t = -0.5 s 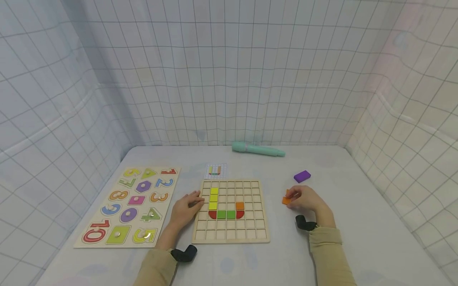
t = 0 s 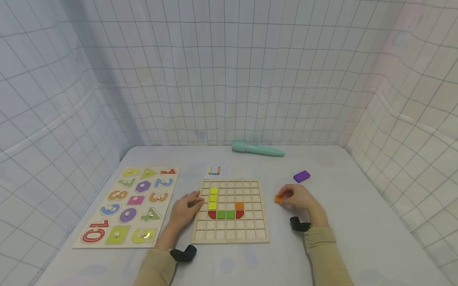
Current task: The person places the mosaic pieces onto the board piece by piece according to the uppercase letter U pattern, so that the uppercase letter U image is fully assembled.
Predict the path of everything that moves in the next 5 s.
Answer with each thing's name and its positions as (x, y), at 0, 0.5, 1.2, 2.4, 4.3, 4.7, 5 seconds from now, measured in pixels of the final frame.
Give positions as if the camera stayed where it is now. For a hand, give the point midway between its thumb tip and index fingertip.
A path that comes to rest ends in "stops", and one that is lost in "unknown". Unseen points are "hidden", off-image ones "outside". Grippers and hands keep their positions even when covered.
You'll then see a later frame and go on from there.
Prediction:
orange square mosaic tile: (278, 199) (253, 197) (240, 197) stops
right hand: (272, 200) (247, 197) (233, 197) (242, 192) (282, 190) stops

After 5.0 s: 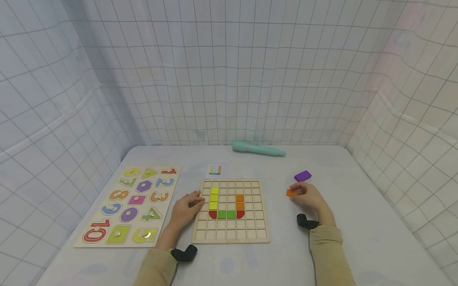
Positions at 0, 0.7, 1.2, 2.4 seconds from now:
orange square mosaic tile: (291, 193) (288, 192) (271, 186) hidden
right hand: (283, 193) (280, 190) (265, 186) unknown

